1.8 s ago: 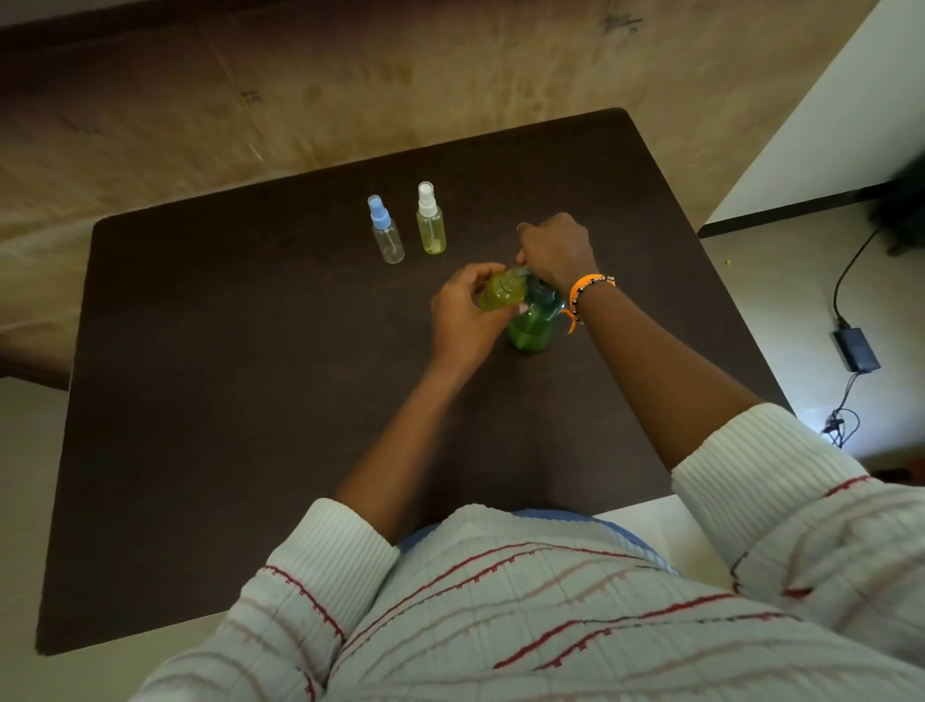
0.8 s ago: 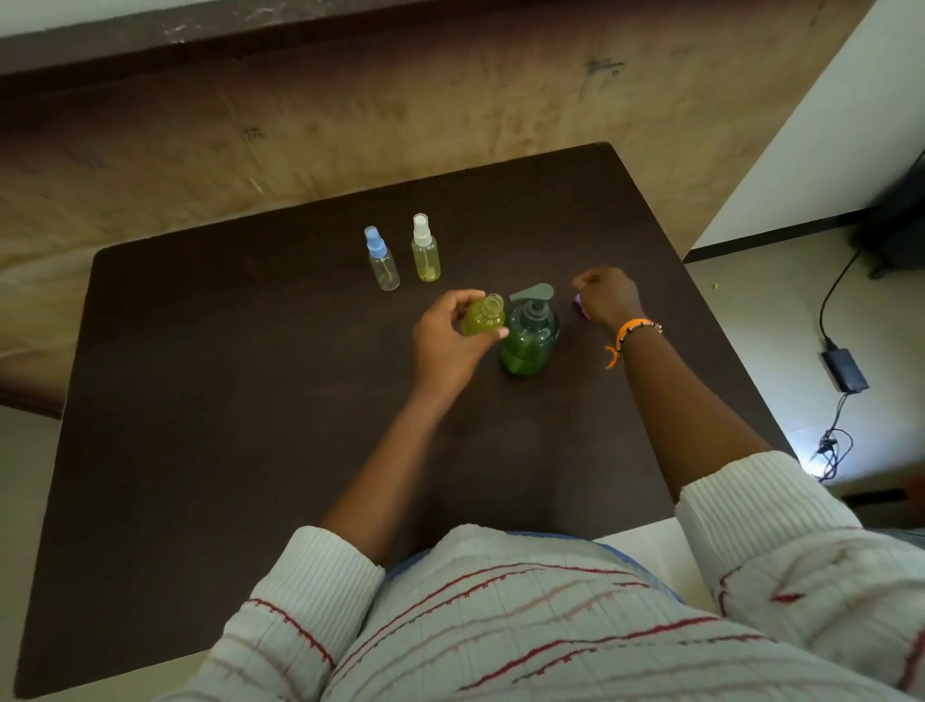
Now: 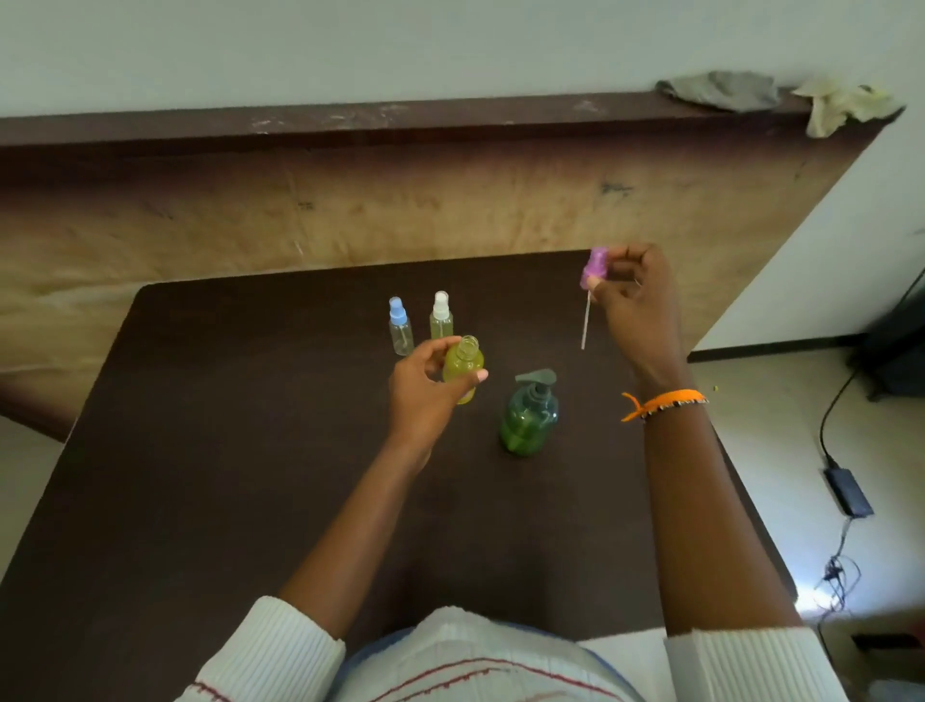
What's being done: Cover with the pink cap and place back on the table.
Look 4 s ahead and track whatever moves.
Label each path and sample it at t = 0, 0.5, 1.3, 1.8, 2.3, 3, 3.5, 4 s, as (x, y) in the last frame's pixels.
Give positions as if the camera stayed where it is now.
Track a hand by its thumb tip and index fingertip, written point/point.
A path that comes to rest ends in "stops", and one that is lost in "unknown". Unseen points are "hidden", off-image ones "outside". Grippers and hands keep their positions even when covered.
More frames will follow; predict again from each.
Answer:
small bottle of yellow liquid: (462, 366) (456, 344) (453, 331) (459, 330) (455, 328) (446, 330) (457, 341) (476, 365)
pink spray cap: (594, 268) (510, 224) (467, 271) (478, 275) (468, 273) (456, 278) (472, 291) (481, 288)
left hand: (485, 376)/(465, 343) (481, 349)/(459, 313) (483, 330)/(462, 281) (489, 329)/(467, 272) (486, 324)/(461, 275) (476, 327)/(450, 277) (488, 340)/(466, 283) (489, 368)/(500, 341)
right hand: (589, 275)/(606, 254) (501, 244)/(503, 204) (450, 294)/(452, 271) (460, 299)/(460, 253) (498, 282)/(499, 228) (498, 286)/(486, 229) (464, 311)/(456, 259) (476, 307)/(465, 273)

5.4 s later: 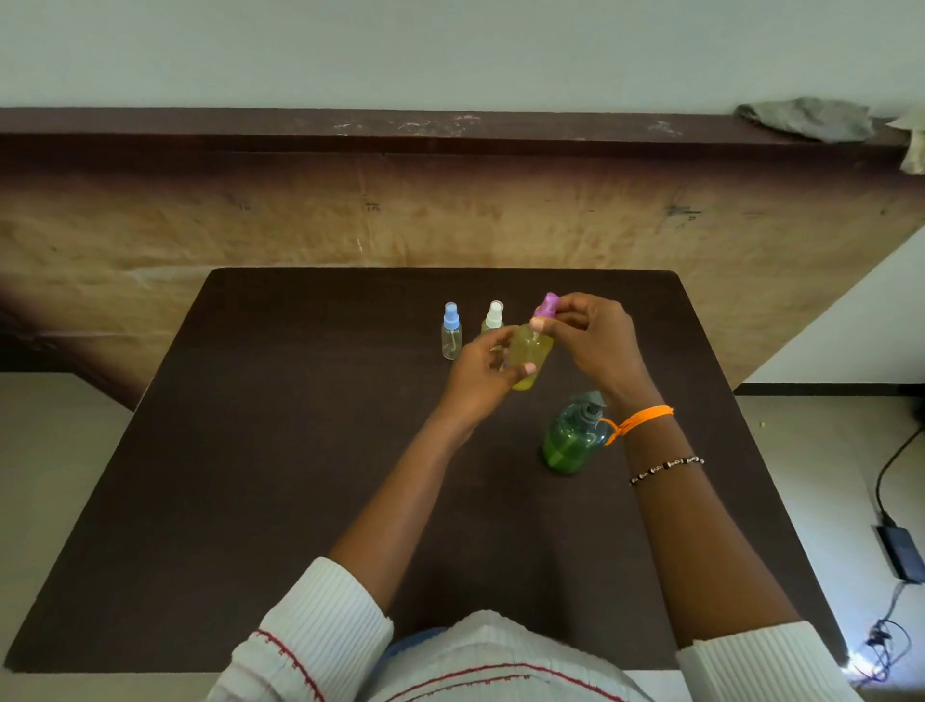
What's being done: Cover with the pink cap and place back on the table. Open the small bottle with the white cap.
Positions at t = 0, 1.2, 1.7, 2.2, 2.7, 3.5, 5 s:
small clear bottle: (490, 329) (490, 329) (490, 329) (488, 337) (496, 294) (523, 313) (519, 272)
white spray cap: (494, 313) (494, 313) (494, 313) (497, 317) (527, 244) (559, 231) (561, 185)
left hand: (533, 366)/(525, 331) (503, 378)/(502, 365) (489, 370)/(489, 357) (477, 369)/(475, 351) (524, 306)/(496, 283) (548, 311)/(526, 290) (556, 272)/(508, 251)
right hand: (530, 321)/(537, 313) (541, 334)/(535, 319) (510, 323)/(500, 288) (500, 328)/(488, 318) (495, 263)/(523, 265) (512, 243)/(546, 259) (522, 206)/(529, 215)

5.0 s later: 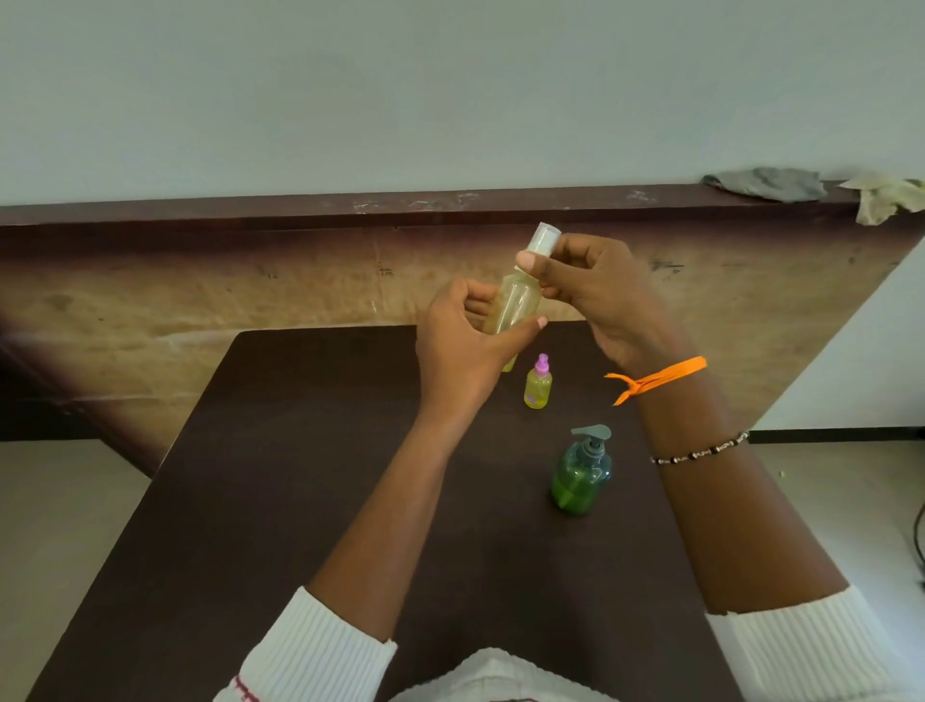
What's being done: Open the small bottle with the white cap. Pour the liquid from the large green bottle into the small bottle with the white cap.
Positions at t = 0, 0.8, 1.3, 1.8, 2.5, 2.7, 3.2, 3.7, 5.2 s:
small clear bottle: (513, 311) (524, 352) (531, 373) (528, 432) (534, 454) (539, 456) (552, 444) stops
white spray cap: (542, 242) (551, 256) (629, 227) (624, 451) (609, 492) stops
left hand: (546, 313)/(504, 298) (544, 352)/(529, 319) (546, 386)/(532, 349) (542, 443)/(529, 410) (548, 465)/(535, 433) (553, 470)/(541, 437) (562, 468)/(550, 433) stops
right hand: (514, 261)/(521, 268) (529, 289)/(545, 250) (616, 251)/(624, 215) (622, 465)/(630, 456) (625, 472)/(620, 480) (614, 406)/(606, 413) (579, 380)/(558, 413) (584, 395)/(565, 416) (583, 404)/(570, 418)

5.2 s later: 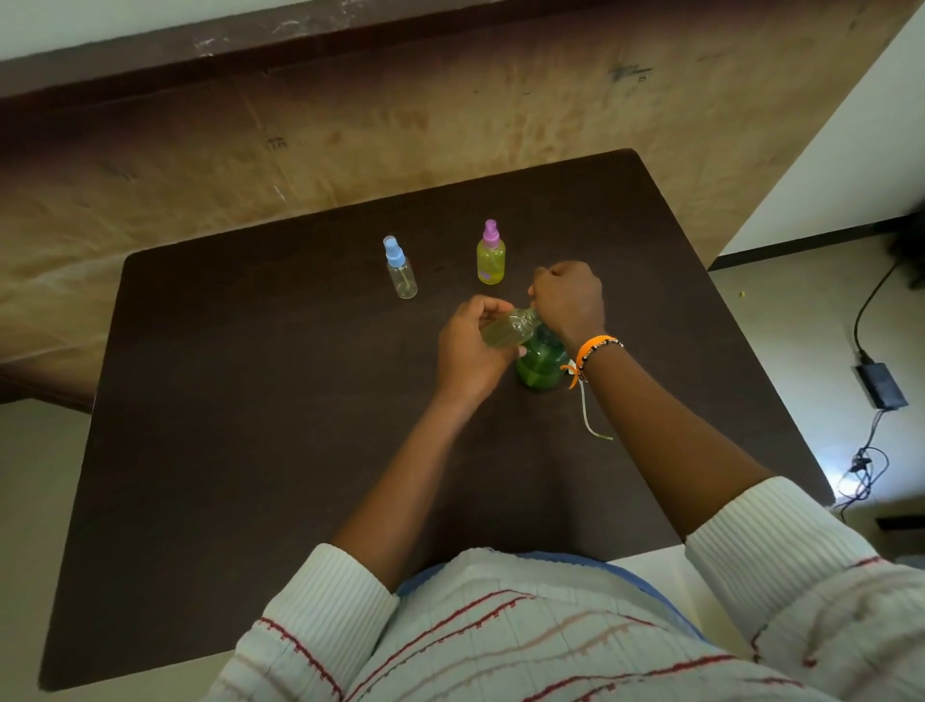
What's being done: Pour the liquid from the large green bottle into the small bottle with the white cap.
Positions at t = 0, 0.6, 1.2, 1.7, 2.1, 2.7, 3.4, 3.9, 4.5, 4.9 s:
right hand: (540, 275)/(528, 292) (536, 278)/(527, 298) (523, 277)/(513, 305) (530, 274)/(524, 294) (537, 272)/(535, 288) (533, 272)/(527, 290) (519, 275)/(512, 307) (518, 274)/(512, 307) (534, 276)/(520, 297) (528, 277)/(518, 298)

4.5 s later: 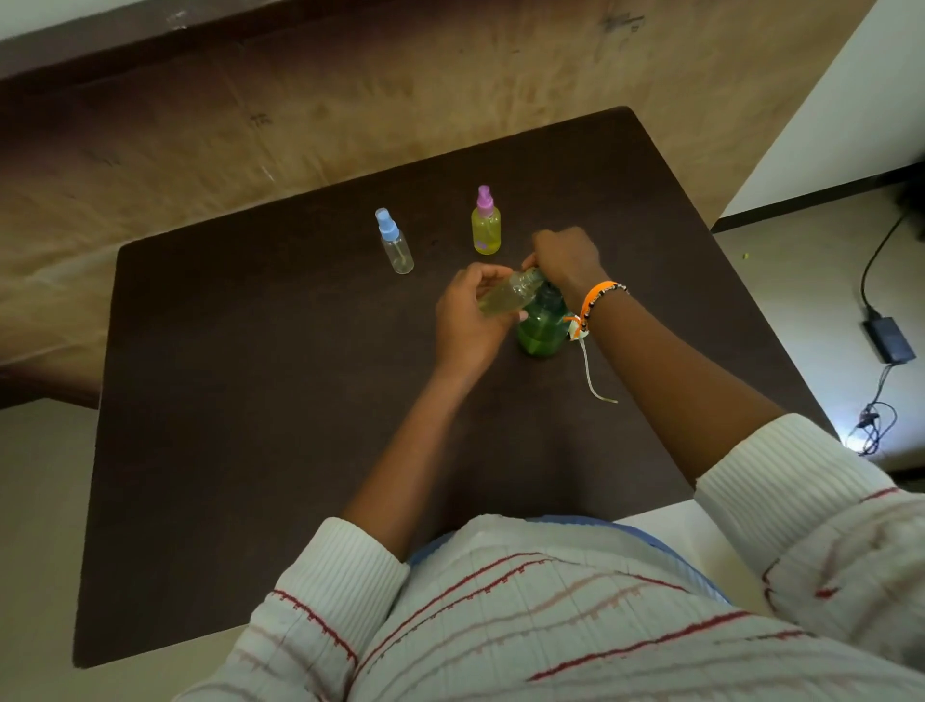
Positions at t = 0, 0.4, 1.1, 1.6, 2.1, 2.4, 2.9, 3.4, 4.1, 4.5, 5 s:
right hand: (531, 238)/(517, 262) (524, 240)/(516, 264) (535, 236)/(531, 253) (535, 237)/(528, 254) (534, 237)/(523, 256) (528, 239)/(520, 261) (530, 239)/(520, 262) (532, 237)/(525, 254) (527, 235)/(524, 258) (529, 234)/(529, 256) (532, 233)/(536, 252)

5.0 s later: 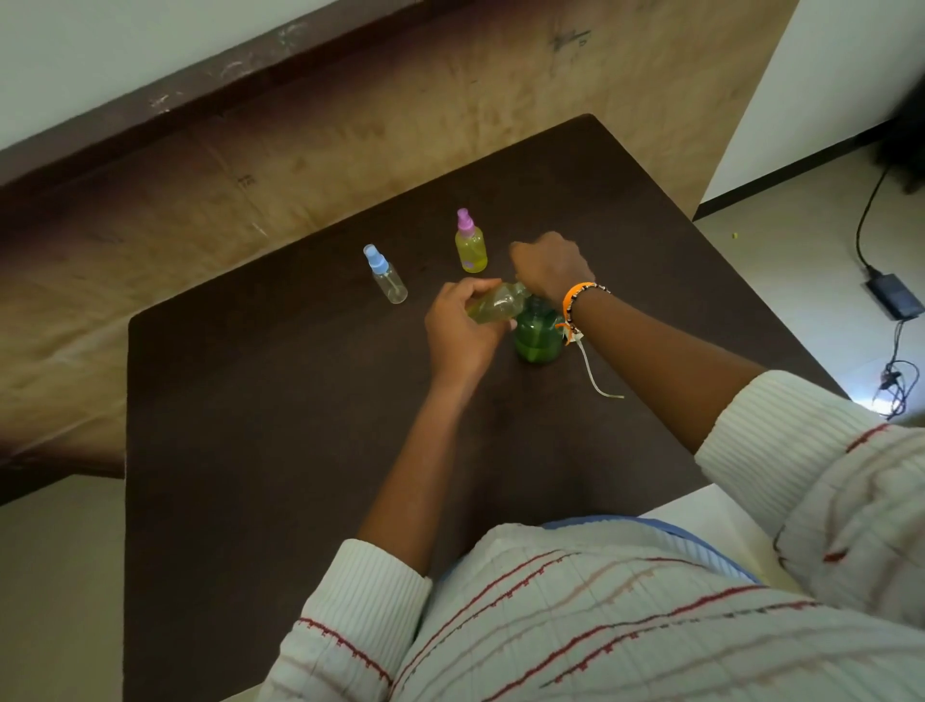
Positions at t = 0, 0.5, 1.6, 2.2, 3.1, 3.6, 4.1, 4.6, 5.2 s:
right hand: (512, 247)/(520, 263) (515, 247)/(524, 264) (519, 253)/(524, 262) (520, 254)/(519, 265) (511, 250)/(502, 278) (527, 246)/(508, 274) (519, 252)/(504, 282) (526, 240)/(527, 265) (523, 248)/(516, 271)

